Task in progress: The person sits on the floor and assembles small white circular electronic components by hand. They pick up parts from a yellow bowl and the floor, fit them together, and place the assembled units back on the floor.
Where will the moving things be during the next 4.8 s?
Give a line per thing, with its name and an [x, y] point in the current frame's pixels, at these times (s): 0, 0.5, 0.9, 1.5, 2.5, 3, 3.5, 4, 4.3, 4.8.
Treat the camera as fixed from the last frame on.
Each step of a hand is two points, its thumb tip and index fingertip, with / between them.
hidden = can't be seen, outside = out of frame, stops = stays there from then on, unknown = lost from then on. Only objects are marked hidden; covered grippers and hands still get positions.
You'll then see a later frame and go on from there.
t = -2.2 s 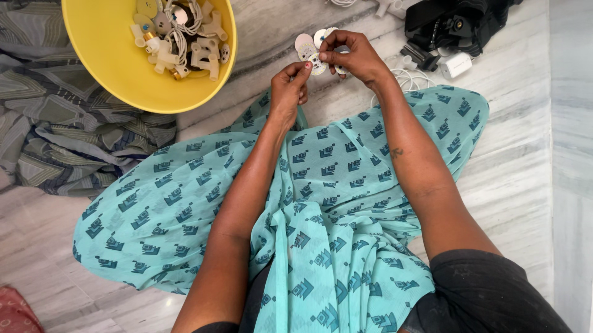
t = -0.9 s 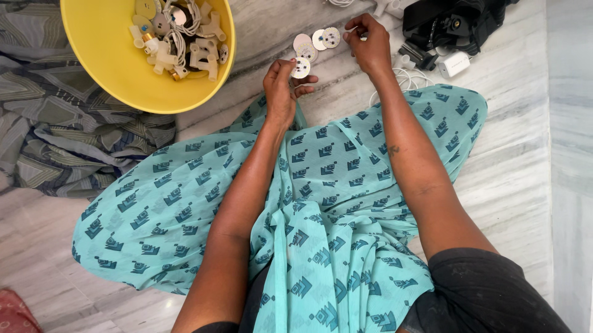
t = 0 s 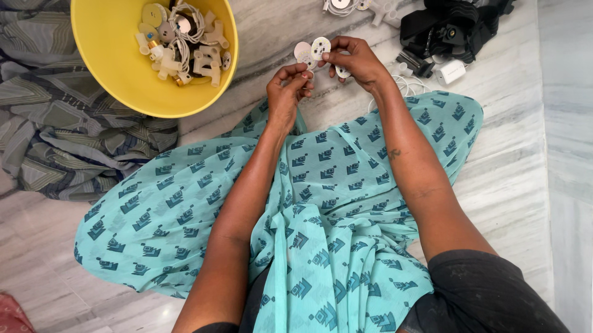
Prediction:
white round LED disc: [310, 81] [315, 84] [315, 84] [315, 84] [315, 84] [311, 67] [306, 69] [305, 70] [304, 72] [294, 74]
white round LED disc: [321, 48] [312, 71] [308, 69] [307, 73] [280, 74] [283, 79] [286, 84] [285, 84] [286, 85] [294, 87]
small stack of LED discs: [343, 71] [342, 76] [339, 77] [338, 80] [338, 82] [338, 83] [336, 85] [335, 86] [335, 87] hidden
left hand: [305, 75]/[304, 67] [302, 71]/[304, 73] [302, 69]/[308, 72] [300, 70]/[305, 78] [287, 74]/[285, 65] [294, 67]/[300, 74] [300, 70]/[303, 77] [298, 71]/[302, 77] [298, 72]/[302, 78] [292, 70]/[294, 77]
right hand: [324, 56]/[323, 54] [319, 63]/[320, 62] [318, 65]/[317, 63] [316, 71]/[314, 68] [319, 89]/[319, 73] [314, 68]/[316, 71] [311, 65]/[312, 70] [310, 67]/[314, 75] [310, 70]/[312, 76] [324, 54]/[328, 53]

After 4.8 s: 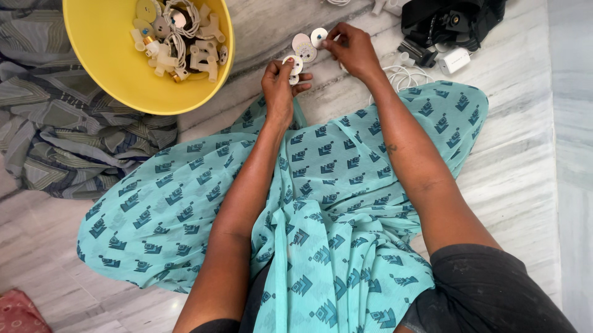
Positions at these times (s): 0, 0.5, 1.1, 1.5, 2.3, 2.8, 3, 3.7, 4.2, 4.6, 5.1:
white round LED disc: [293, 65] [295, 80] [293, 83] [294, 76] [293, 77] [293, 77] hidden hidden hidden hidden hidden
white round LED disc: [293, 79] [284, 74] [283, 77] [281, 74] [282, 74] [282, 73] [284, 73] [288, 73] stops
white round LED disc: [319, 38] [321, 44] [315, 43] [327, 46] [333, 36] stops
white round LED disc: [308, 53] [308, 53] [308, 53] [308, 53] [307, 58] [313, 43] [323, 51] [310, 56] [311, 58] [311, 62] [300, 58]
left hand: [291, 61]/[293, 68] [295, 66]/[295, 59] [298, 62]/[299, 63] [292, 59]/[294, 60] [292, 60]/[294, 62] [292, 59]/[297, 60] [290, 54]/[301, 63] [303, 58]/[308, 59] [305, 59]/[310, 61] [306, 62]/[309, 68] [295, 57]/[300, 61]
right hand: [323, 43]/[328, 42] [326, 55]/[326, 34] [322, 42]/[321, 47] [330, 44]/[335, 44] [317, 62]/[318, 46] [323, 46]/[324, 46] [335, 54]/[333, 58] [319, 59]/[319, 61] [319, 60]/[320, 62] [320, 63]/[319, 63] [320, 57]/[325, 60]

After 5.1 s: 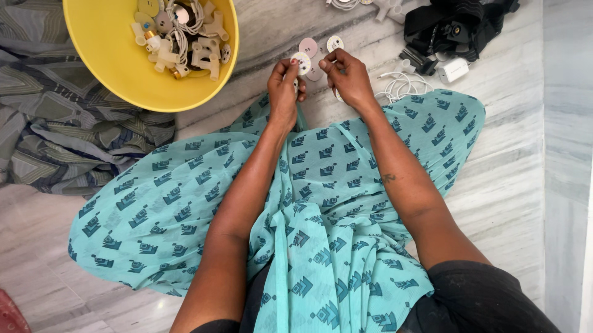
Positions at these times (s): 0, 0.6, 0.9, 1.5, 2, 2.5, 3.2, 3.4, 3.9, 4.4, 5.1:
white round LED disc: [288, 76] [284, 72] hidden hidden hidden [289, 77] hidden hidden hidden hidden [273, 67]
white round LED disc: [314, 72] [314, 69] [311, 67] [311, 67] [310, 71] [309, 71] [318, 56] [318, 57] [310, 61] [309, 65] [286, 50]
left hand: [295, 62]/[300, 65] [293, 70]/[290, 58] [299, 60]/[302, 67] [303, 63]/[308, 70] [301, 64]/[304, 73] [301, 65]/[306, 69] [308, 65]/[308, 56] [311, 68]/[311, 55] [300, 57]/[307, 67] [300, 60]/[307, 71] [281, 57]/[282, 58]
right hand: [321, 63]/[325, 66] [317, 67]/[323, 65] [317, 60]/[320, 62] [314, 62]/[318, 65] [313, 65]/[318, 68] [313, 63]/[315, 71] [326, 47]/[317, 62] [324, 50]/[322, 60] [318, 60]/[317, 62] [316, 64]/[316, 65] [310, 61]/[314, 38]

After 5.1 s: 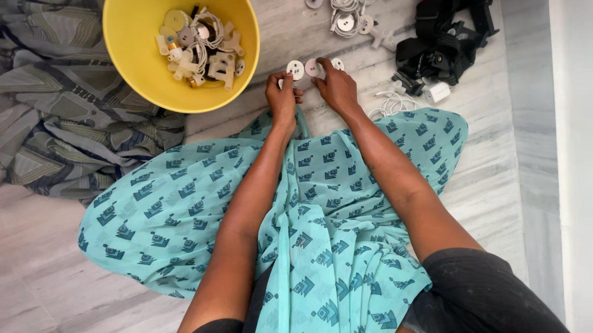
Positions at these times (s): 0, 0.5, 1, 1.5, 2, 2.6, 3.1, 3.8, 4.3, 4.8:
white round LED disc: [282, 83] [288, 84] [296, 91] [290, 89] [293, 87] [293, 86] hidden hidden hidden hidden
white round LED disc: [295, 69] [304, 76] [313, 77] hidden hidden hidden hidden hidden hidden hidden
white LED disc with silver back: [313, 68] [331, 71] [330, 69] [314, 76] [316, 74] [315, 76] stops
left hand: [290, 75]/[290, 76] [298, 80]/[299, 79] [304, 88]/[306, 76] [304, 79]/[305, 83] [306, 77]/[308, 77] [307, 76]/[308, 77] [306, 74]/[309, 81] [309, 77]/[311, 87] stops
right hand: [315, 81]/[320, 62] [331, 73]/[339, 74] [333, 69]/[335, 69] [327, 78]/[324, 70] [325, 75]/[324, 74] [320, 80]/[319, 80] [321, 77]/[320, 77] [321, 81]/[321, 81] [320, 81]/[320, 80] [325, 75]/[321, 77]

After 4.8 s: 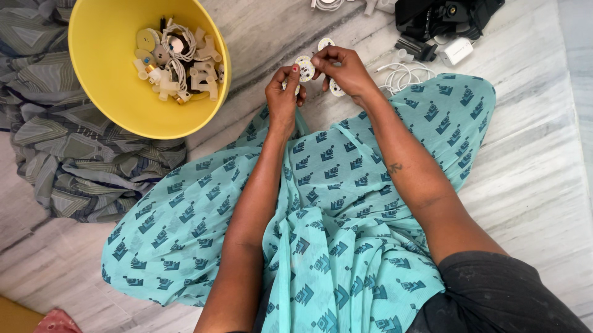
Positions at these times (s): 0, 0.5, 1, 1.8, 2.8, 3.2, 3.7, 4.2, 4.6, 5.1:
white round LED disc: hidden [283, 83] [288, 82] [286, 81] [285, 82] [282, 78] [287, 75] [285, 75] [285, 84] [293, 91]
small stack of LED discs: [337, 87] [330, 65] [325, 60] [330, 54] [327, 45] [325, 39] [330, 44] [164, 56] stops
left hand: [295, 68]/[302, 76] [292, 68]/[297, 70] [300, 71]/[302, 68] [299, 70]/[296, 71] [297, 70]/[294, 71] [295, 69]/[293, 68] [295, 60]/[299, 63] [296, 64]/[298, 60] [296, 69]/[299, 74] [288, 67]/[299, 65]
right hand: [315, 61]/[311, 62] [327, 70]/[321, 40] [326, 51]/[320, 37] [336, 51]/[323, 30] [332, 60]/[324, 31] [332, 56]/[324, 26] [330, 40]/[329, 35] [240, 60]/[230, 24] [315, 67]/[315, 65] [305, 68]/[308, 63]

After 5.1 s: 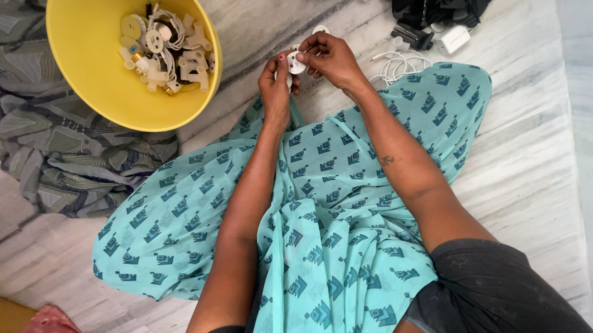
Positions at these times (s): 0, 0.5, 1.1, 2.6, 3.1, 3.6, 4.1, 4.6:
white round LED disc: [289, 80] [278, 72] hidden hidden [294, 58] [301, 47] [294, 61] [294, 64]
LED disc with black wire: hidden hidden [302, 54] [301, 63] [327, 28] outside hidden hidden
white round LED disc: hidden [313, 41] [327, 69] [317, 65] [333, 50] [286, 29] [313, 43] [312, 45]
left hand: [284, 55]/[295, 54] [290, 59]/[291, 55] [294, 61]/[296, 54] [293, 57]/[295, 49] [299, 53]/[296, 42] [309, 42]/[309, 39] [304, 47]/[308, 46] [306, 56]/[306, 44]
right hand: [302, 57]/[304, 51] [316, 39]/[322, 34] [309, 41]/[313, 57] [303, 58]/[300, 52] [322, 30]/[322, 22] [288, 30]/outside [320, 36]/[320, 26] [318, 36]/[317, 30]

